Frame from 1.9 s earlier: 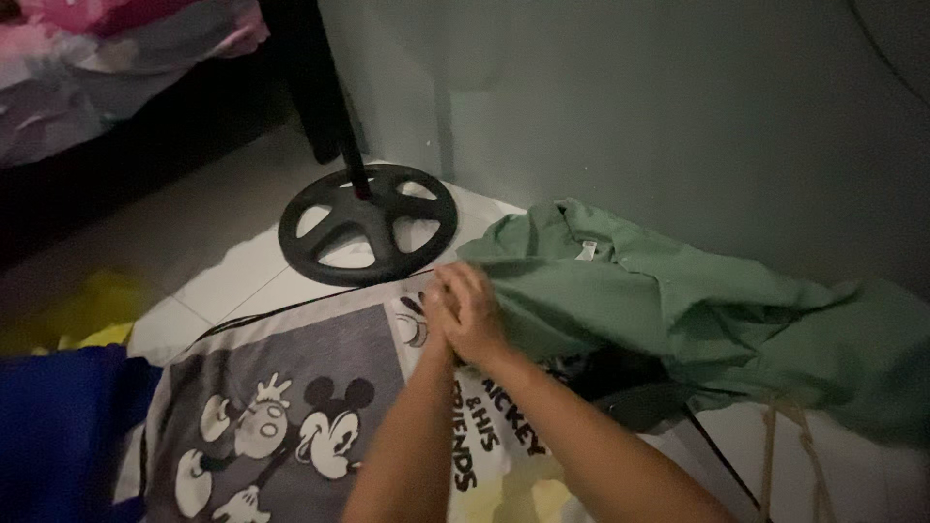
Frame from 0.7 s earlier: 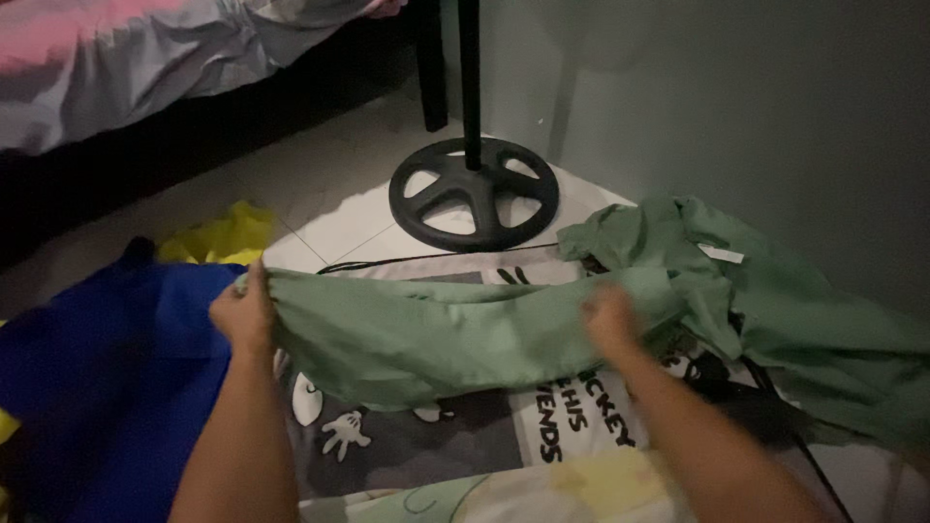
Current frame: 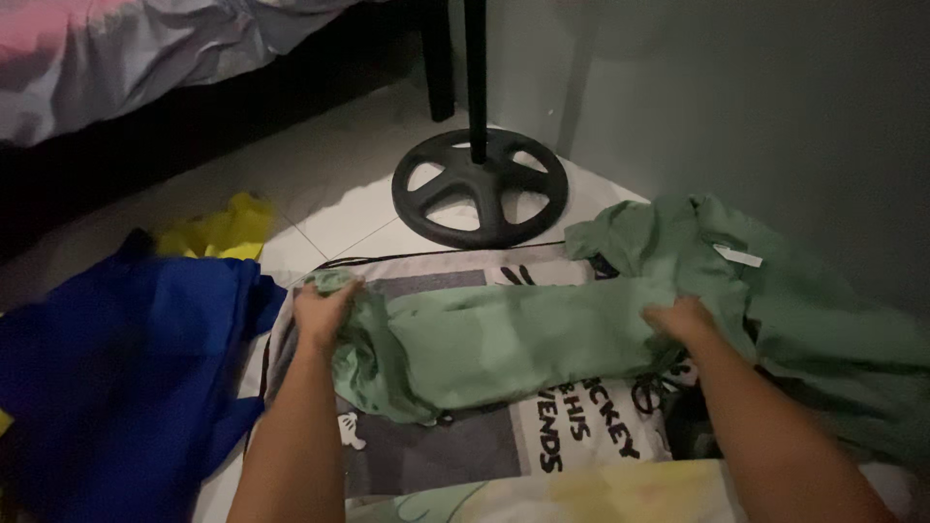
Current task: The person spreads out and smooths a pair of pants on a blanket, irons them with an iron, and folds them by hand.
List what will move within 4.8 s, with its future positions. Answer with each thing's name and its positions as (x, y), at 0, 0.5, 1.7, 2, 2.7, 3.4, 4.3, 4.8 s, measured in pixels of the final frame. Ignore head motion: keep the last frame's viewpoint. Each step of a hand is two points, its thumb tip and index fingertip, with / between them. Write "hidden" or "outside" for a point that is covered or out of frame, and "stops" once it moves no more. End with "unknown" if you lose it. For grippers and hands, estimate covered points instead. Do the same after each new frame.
green pants with elastic waistband: (494, 343) (477, 293) (457, 370) (458, 365) (458, 263) (468, 329) (432, 337) (440, 339)
left hand: (351, 280)/(337, 282) (266, 237)/(232, 218) (306, 360)/(289, 361) (334, 341)/(316, 335) (212, 258)/(211, 264) (263, 346)/(249, 357) (582, 299)/(569, 283) (569, 286)/(571, 274)
right hand: (643, 310)/(684, 295) (705, 212)/(720, 221) (613, 334)/(635, 334) (609, 323)/(629, 305) (655, 245)/(672, 249) (663, 314)/(688, 308) (591, 349)/(600, 337) (619, 399)/(620, 376)

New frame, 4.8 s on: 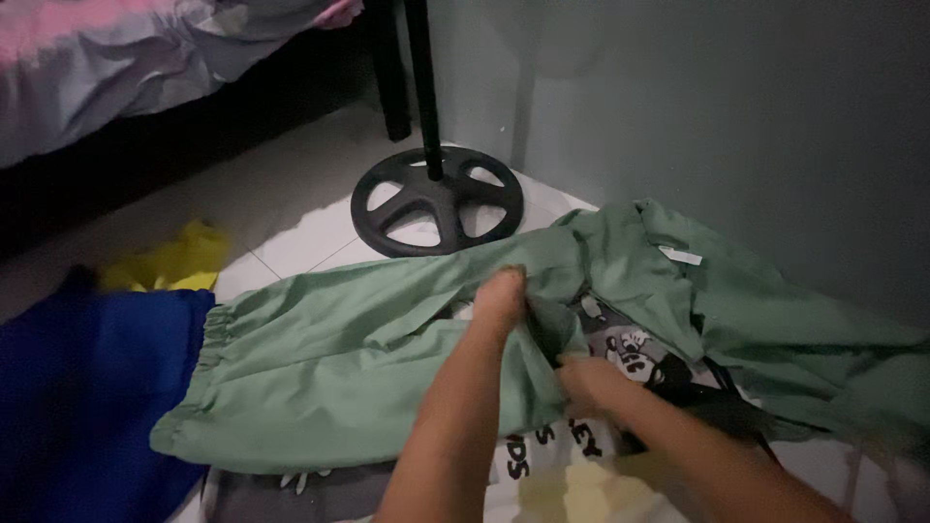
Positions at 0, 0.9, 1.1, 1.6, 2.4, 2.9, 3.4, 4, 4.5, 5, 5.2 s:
green pants with elastic waistband: (392, 356) (384, 367) (385, 369) (389, 359) (366, 365) (351, 368) (338, 374) (331, 378) (336, 364) stops
left hand: (518, 295)/(519, 284) (506, 298)/(504, 283) (505, 293)/(513, 288) (525, 300)/(532, 280) (466, 248)/(458, 240) (479, 233)/(477, 228) (480, 232)/(481, 232) (491, 254)/(488, 252) (465, 256)/(466, 253) (466, 251)/(447, 246) (455, 254)/(430, 250)
right hand: (569, 403)/(569, 380) (584, 391)/(599, 384) (574, 374)/(607, 379) (559, 332)/(577, 317) (586, 324)/(577, 313) (572, 318)/(577, 314) (582, 342)/(593, 325) (603, 327)/(617, 329) (565, 355)/(580, 347) (542, 345)/(553, 347) (532, 346)/(552, 350)

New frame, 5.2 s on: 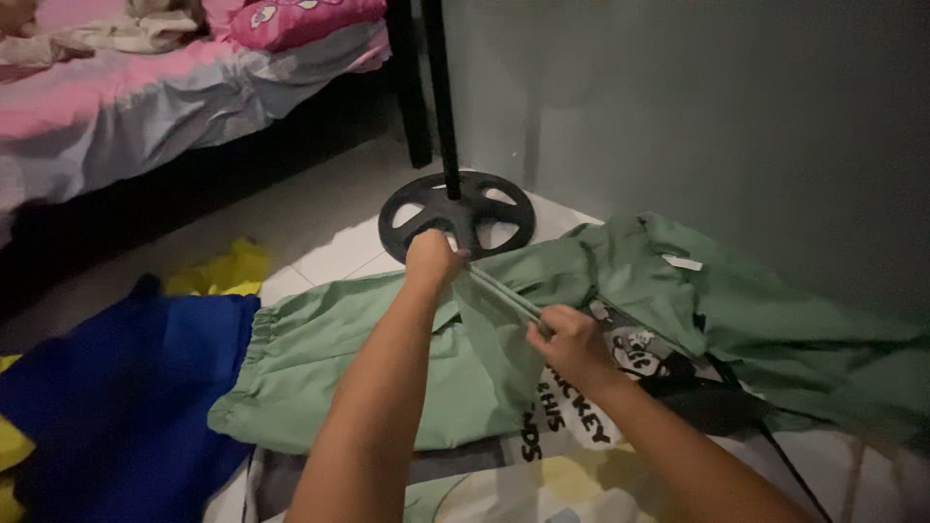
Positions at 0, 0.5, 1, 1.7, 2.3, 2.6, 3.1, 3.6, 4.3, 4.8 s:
green pants with elastic waistband: (371, 346) (365, 351) (378, 350) (419, 344) (432, 345) (431, 342) (412, 346) (426, 338) stops
left hand: (466, 255)/(445, 253) (468, 243)/(459, 236) (553, 248)/(552, 235) (468, 347)/(453, 331) (408, 378)/(372, 368) (409, 368)/(363, 373) (456, 339)/(448, 321) (474, 378)/(448, 350) (461, 379)/(431, 356) (498, 363)/(476, 330)
right hand: (532, 327)/(549, 330) (550, 309)/(557, 300) (592, 319)/(618, 305) (599, 264)/(608, 272) (619, 294)/(629, 297) (615, 301)/(625, 304) (564, 301)/(569, 292) (519, 369)/(537, 337) (527, 367)/(547, 337) (552, 356)/(570, 329)

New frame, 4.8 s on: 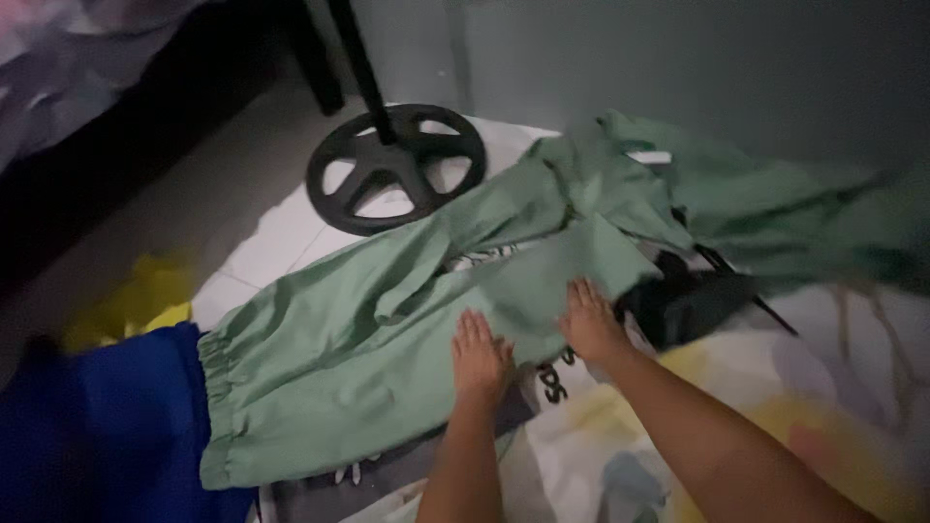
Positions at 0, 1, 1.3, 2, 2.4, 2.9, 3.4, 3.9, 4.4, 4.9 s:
black corded clothes iron: (686, 305) (703, 308) (700, 303) (767, 278) (790, 177) (543, 314) (541, 327) (554, 324) (532, 344) (510, 350)
left hand: (509, 346)/(474, 315) (651, 301)/(646, 292) (656, 303)/(651, 301) (706, 314)/(712, 298) (619, 308)/(613, 290) (472, 370)/(443, 356) (462, 392)/(423, 381) (469, 383)/(432, 368) (437, 395)/(396, 381) (399, 389)/(366, 385)
right hand: (562, 320)/(573, 285) (649, 234)/(667, 242) (648, 238)/(661, 248) (734, 240)/(763, 252) (763, 213)/(796, 190) (556, 314)/(546, 286) (533, 323)/(529, 301) (546, 325)/(549, 300) (527, 347)/(534, 322) (497, 356)/(506, 332)

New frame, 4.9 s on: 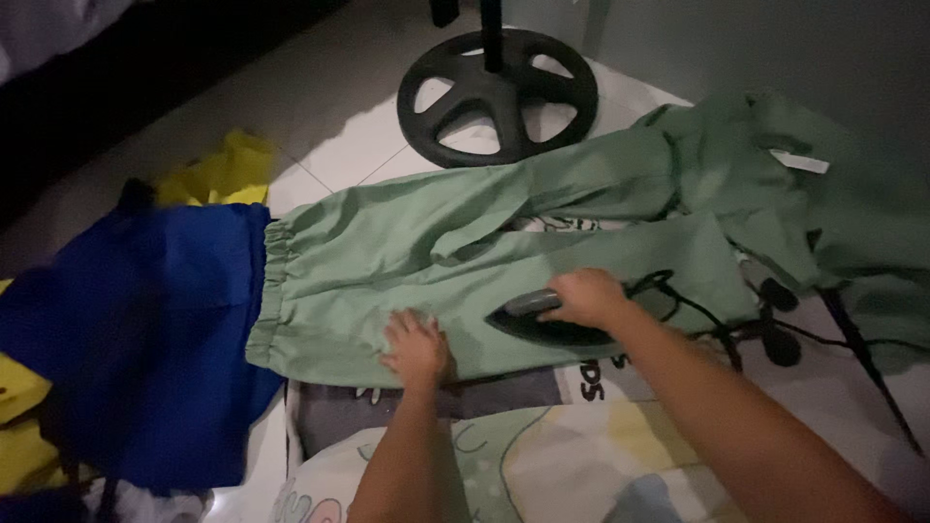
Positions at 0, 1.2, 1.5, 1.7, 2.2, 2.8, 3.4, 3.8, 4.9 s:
black corded clothes iron: (555, 318) (456, 321) (493, 311) (545, 298) (531, 305) (455, 324) (462, 324) (466, 323) (460, 316)
left hand: (434, 323)/(403, 310) (340, 336)/(330, 319) (334, 332)/(320, 314) (328, 331)/(312, 319) (326, 329)/(305, 320) (323, 328)/(304, 320) (321, 338)/(293, 316) (320, 342)/(304, 328) (493, 331)/(499, 292)
right hand: (542, 322)/(558, 300) (431, 325)/(443, 301) (469, 312)/(485, 288) (521, 298)/(542, 277) (507, 302)/(528, 281) (427, 325)/(440, 303) (444, 314)/(453, 279) (740, 286)/(743, 272) (888, 342)/(882, 331)

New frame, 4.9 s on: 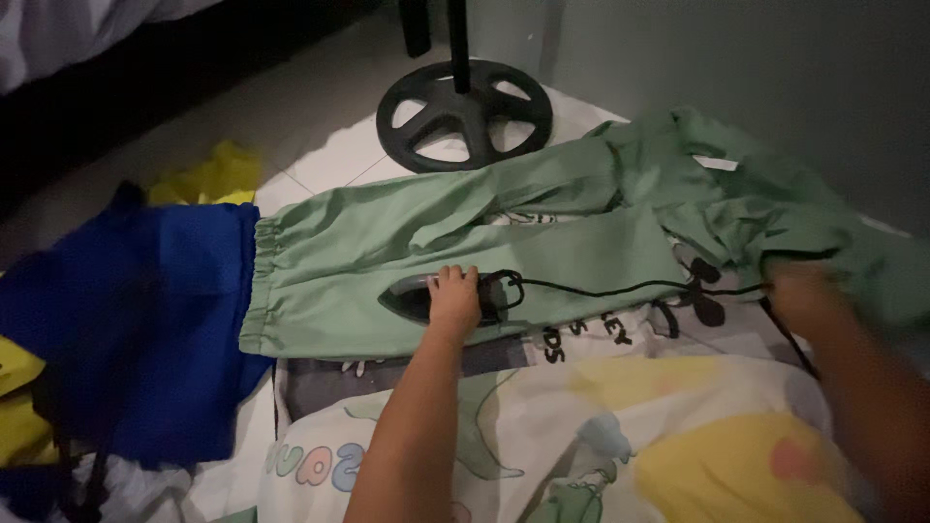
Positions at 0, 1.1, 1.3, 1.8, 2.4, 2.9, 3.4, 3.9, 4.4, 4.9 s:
black corded clothes iron: (439, 299) (450, 292) (448, 296) (460, 303) (485, 280) (566, 263) (498, 277) (475, 257) (475, 252) (473, 260)
left hand: (467, 301)/(472, 268) (547, 283)/(549, 263) (493, 299)/(489, 266) (411, 307)/(389, 274) (410, 322)/(381, 296) (420, 322)/(380, 295) (398, 314)/(372, 290) (410, 307)/(391, 255) (412, 286)/(395, 261) (423, 303)/(400, 268)
right hand: (780, 291)/(776, 285) (694, 237)/(679, 221) (650, 281)/(643, 272) (467, 275)/(463, 251) (481, 267)/(468, 248) (566, 250)/(558, 229) (496, 262)/(485, 245) (471, 242)/(456, 225) (471, 236)/(456, 221) (469, 243)/(455, 229)

